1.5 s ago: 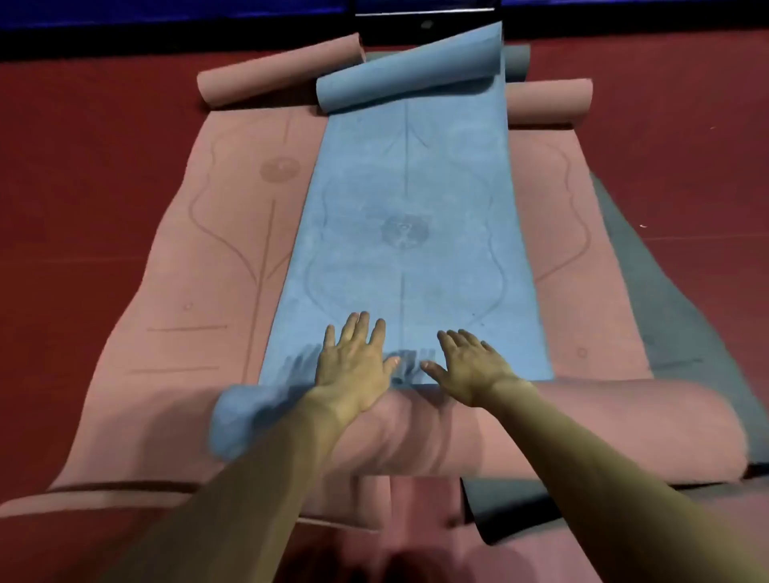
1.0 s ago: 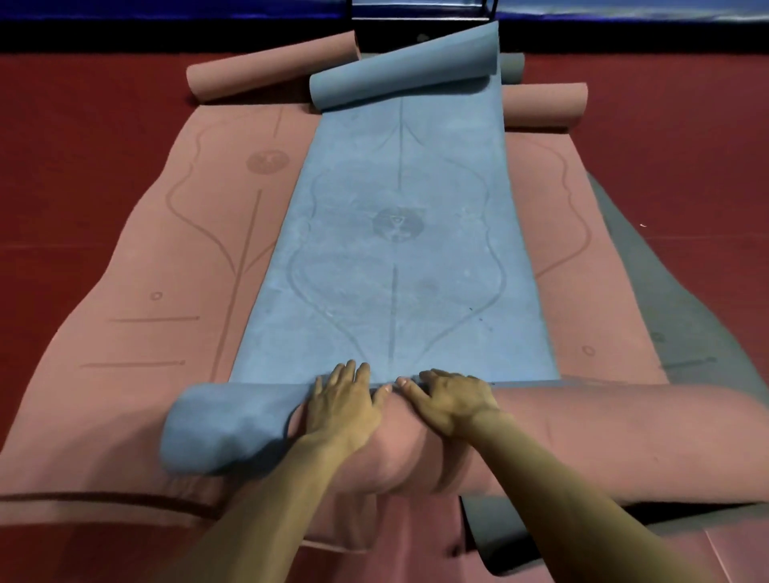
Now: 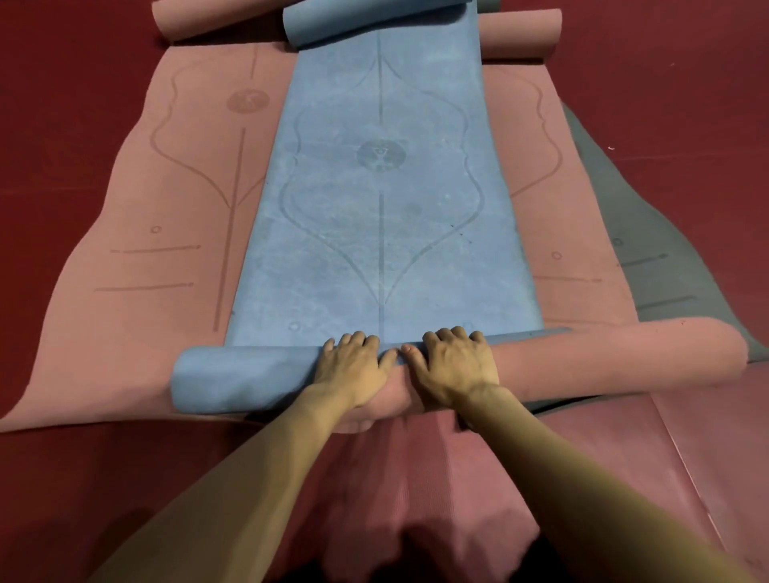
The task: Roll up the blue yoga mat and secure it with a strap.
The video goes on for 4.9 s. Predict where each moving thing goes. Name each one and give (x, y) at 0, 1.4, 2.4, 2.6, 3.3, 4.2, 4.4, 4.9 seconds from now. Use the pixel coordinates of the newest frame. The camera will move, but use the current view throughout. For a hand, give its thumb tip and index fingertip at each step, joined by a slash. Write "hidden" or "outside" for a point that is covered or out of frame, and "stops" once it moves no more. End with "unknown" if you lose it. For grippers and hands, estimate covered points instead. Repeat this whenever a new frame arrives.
blue yoga mat: (382, 202) (376, 304) (381, 295) (382, 300) (383, 300) (388, 283) stops
left hand: (392, 351)/(374, 346) (332, 484)/(341, 437) (326, 494)/(322, 449) (326, 497)/(322, 466) (324, 463)/(315, 463) (336, 424)/(328, 425) (341, 451)/(335, 415) (343, 425)/(344, 377)
right hand: (408, 345)/(433, 351) (457, 490)/(472, 444) (452, 490)/(469, 458) (456, 492)/(470, 460) (460, 460)/(478, 459) (453, 411)/(482, 377) (451, 404)/(481, 373) (456, 412)/(466, 389)

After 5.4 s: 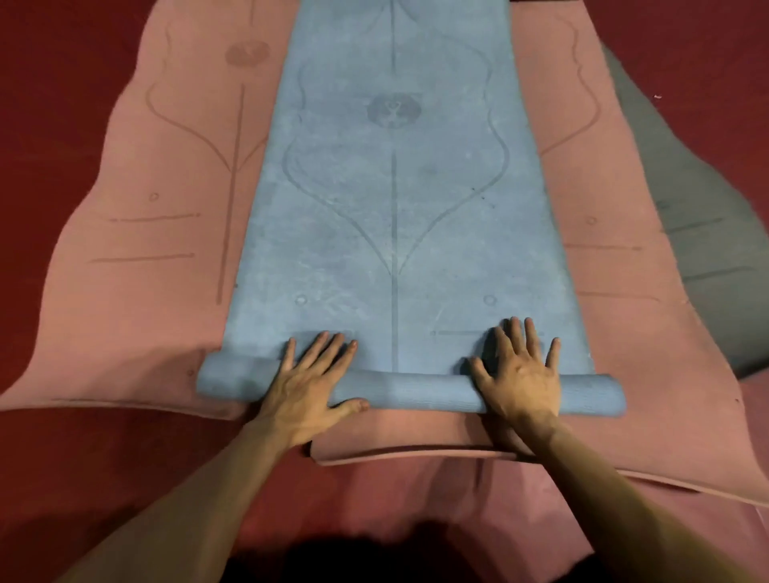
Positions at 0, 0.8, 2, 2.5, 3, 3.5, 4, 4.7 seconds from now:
blue yoga mat: (405, 222) (402, 193) (400, 175) (401, 176) (404, 223) (403, 228) (399, 212) (401, 203)
left hand: (363, 397)/(349, 349) (372, 368)/(360, 331) (365, 371)/(353, 316) (351, 368)/(348, 318) (340, 480)/(337, 423) (375, 415)/(349, 367) (385, 379)/(370, 334) (373, 400)/(358, 341)
right hand: (477, 355)/(498, 330) (468, 350)/(489, 329) (442, 353)/(476, 305) (478, 369)/(475, 322) (488, 446)/(482, 403) (457, 425)/(474, 376) (445, 400)/(470, 360) (433, 392)/(453, 338)

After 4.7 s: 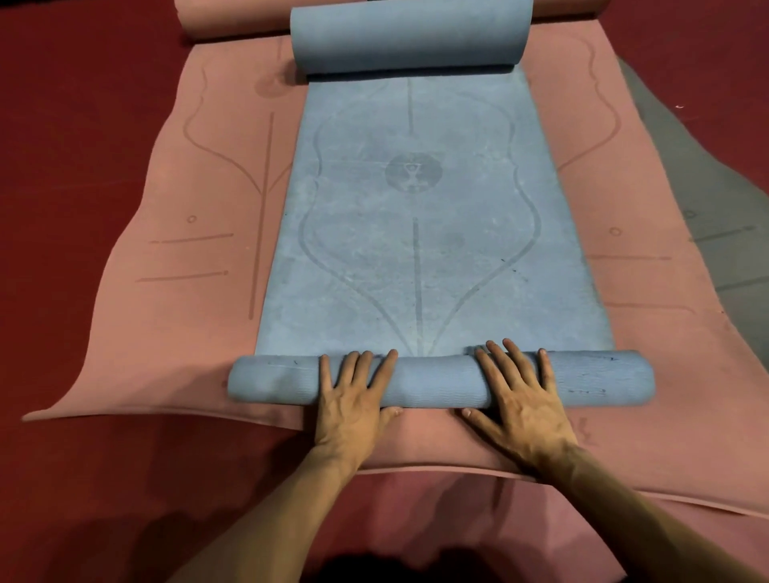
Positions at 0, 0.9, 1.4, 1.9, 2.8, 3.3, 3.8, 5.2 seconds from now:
blue yoga mat: (427, 222) (423, 225) (423, 194) (428, 196) (434, 240) (431, 223) (432, 211) (426, 207)
left hand: (402, 415)/(386, 356) (390, 354)/(379, 316) (389, 349)/(382, 294) (381, 364)/(387, 317) (396, 414)/(403, 369) (428, 369)/(409, 323) (428, 341)/(404, 299) (390, 362)/(381, 305)
right hand: (462, 406)/(480, 353) (453, 380)/(484, 323) (468, 355)/(486, 305) (484, 367)/(498, 334) (471, 428)/(505, 374) (455, 390)/(486, 332) (477, 354)/(501, 311) (481, 358)/(490, 299)

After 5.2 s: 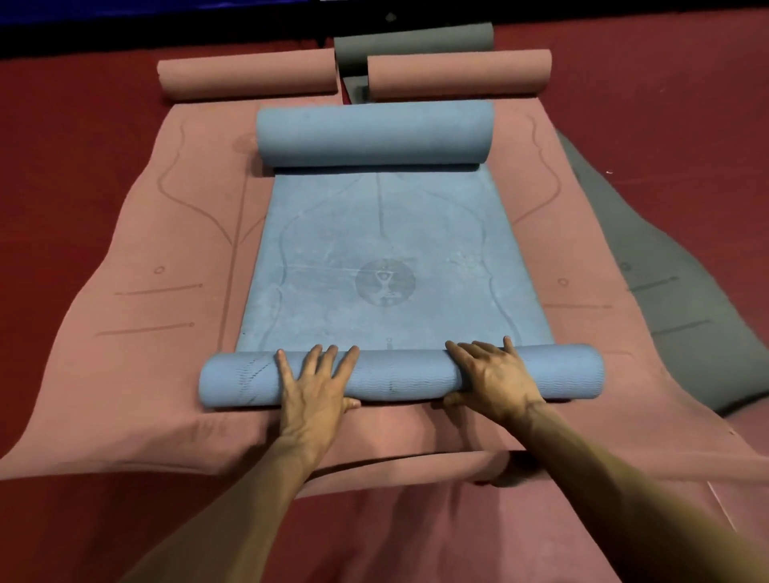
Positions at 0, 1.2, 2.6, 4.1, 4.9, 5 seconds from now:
blue yoga mat: (389, 262) (388, 312) (390, 288) (388, 262) (378, 322) (375, 320)
left hand: (356, 414)/(347, 356) (360, 488)/(346, 434) (359, 412)/(336, 375) (358, 375)/(347, 326) (359, 454)/(339, 401) (360, 448)/(342, 396)
right hand: (445, 407)/(452, 348) (436, 458)/(451, 408) (453, 407)/(485, 368) (431, 376)/(442, 319) (431, 442)/(448, 375) (425, 418)/(445, 359)

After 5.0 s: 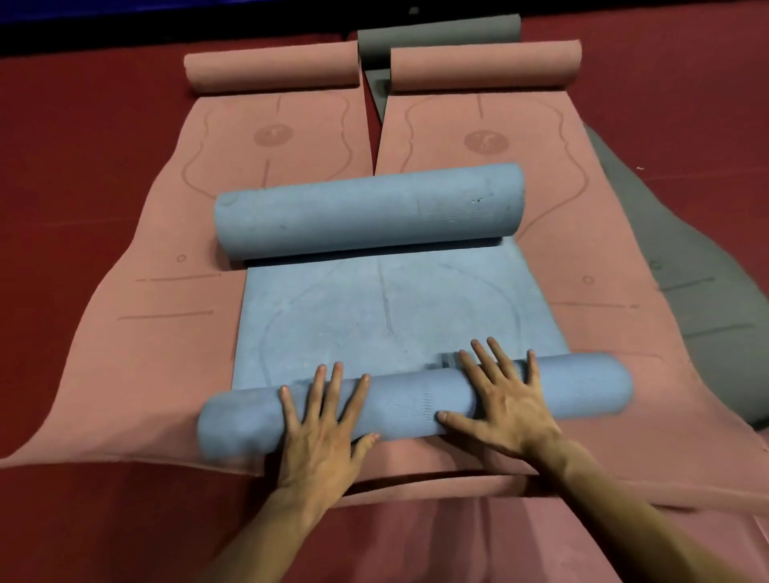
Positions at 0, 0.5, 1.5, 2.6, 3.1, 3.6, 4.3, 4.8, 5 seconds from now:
blue yoga mat: (393, 313) (389, 297) (394, 278) (388, 256) (388, 256) (420, 344) (416, 328) (412, 321) (413, 318)
left hand: (375, 441)/(358, 388) (373, 412)/(354, 369) (373, 372)/(344, 338) (379, 330)/(343, 280) (373, 326)/(345, 279) (362, 465)/(343, 396) (382, 411)/(372, 368) (396, 369)/(374, 322) (397, 375)/(374, 319)
right hand: (442, 413)/(463, 355) (459, 391)/(484, 351) (433, 353)/(454, 315) (420, 326)/(434, 271) (457, 335)/(447, 281) (474, 451)/(469, 393) (455, 381)/(481, 337) (467, 367)/(496, 333) (467, 365)/(495, 334)

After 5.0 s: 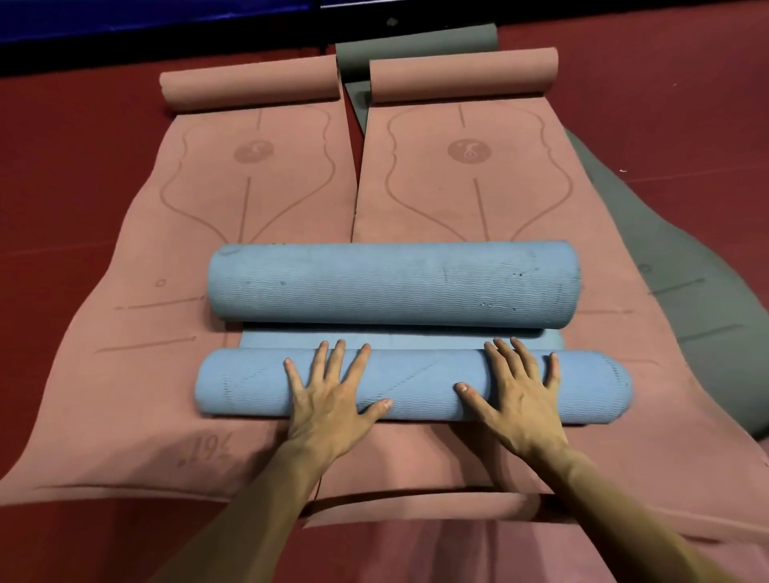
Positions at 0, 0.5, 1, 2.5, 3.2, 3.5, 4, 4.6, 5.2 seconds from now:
blue yoga mat: (404, 337) (404, 332) (403, 326) (401, 350) (400, 346) (409, 370) (401, 376) (400, 355) (402, 339)
left hand: (389, 399)/(363, 340) (343, 408)/(323, 344) (337, 405)/(323, 335) (350, 390)/(334, 355) (358, 445)/(341, 358) (353, 477)/(343, 390) (374, 466)/(346, 357) (372, 406)/(343, 355) (377, 413)/(349, 327)
right hand: (462, 384)/(489, 349) (442, 393)/(468, 348) (450, 412)/(469, 340) (442, 384)/(451, 336) (451, 433)/(451, 357) (454, 462)/(457, 391) (419, 450)/(437, 343) (425, 432)/(437, 332) (426, 435)/(428, 341)

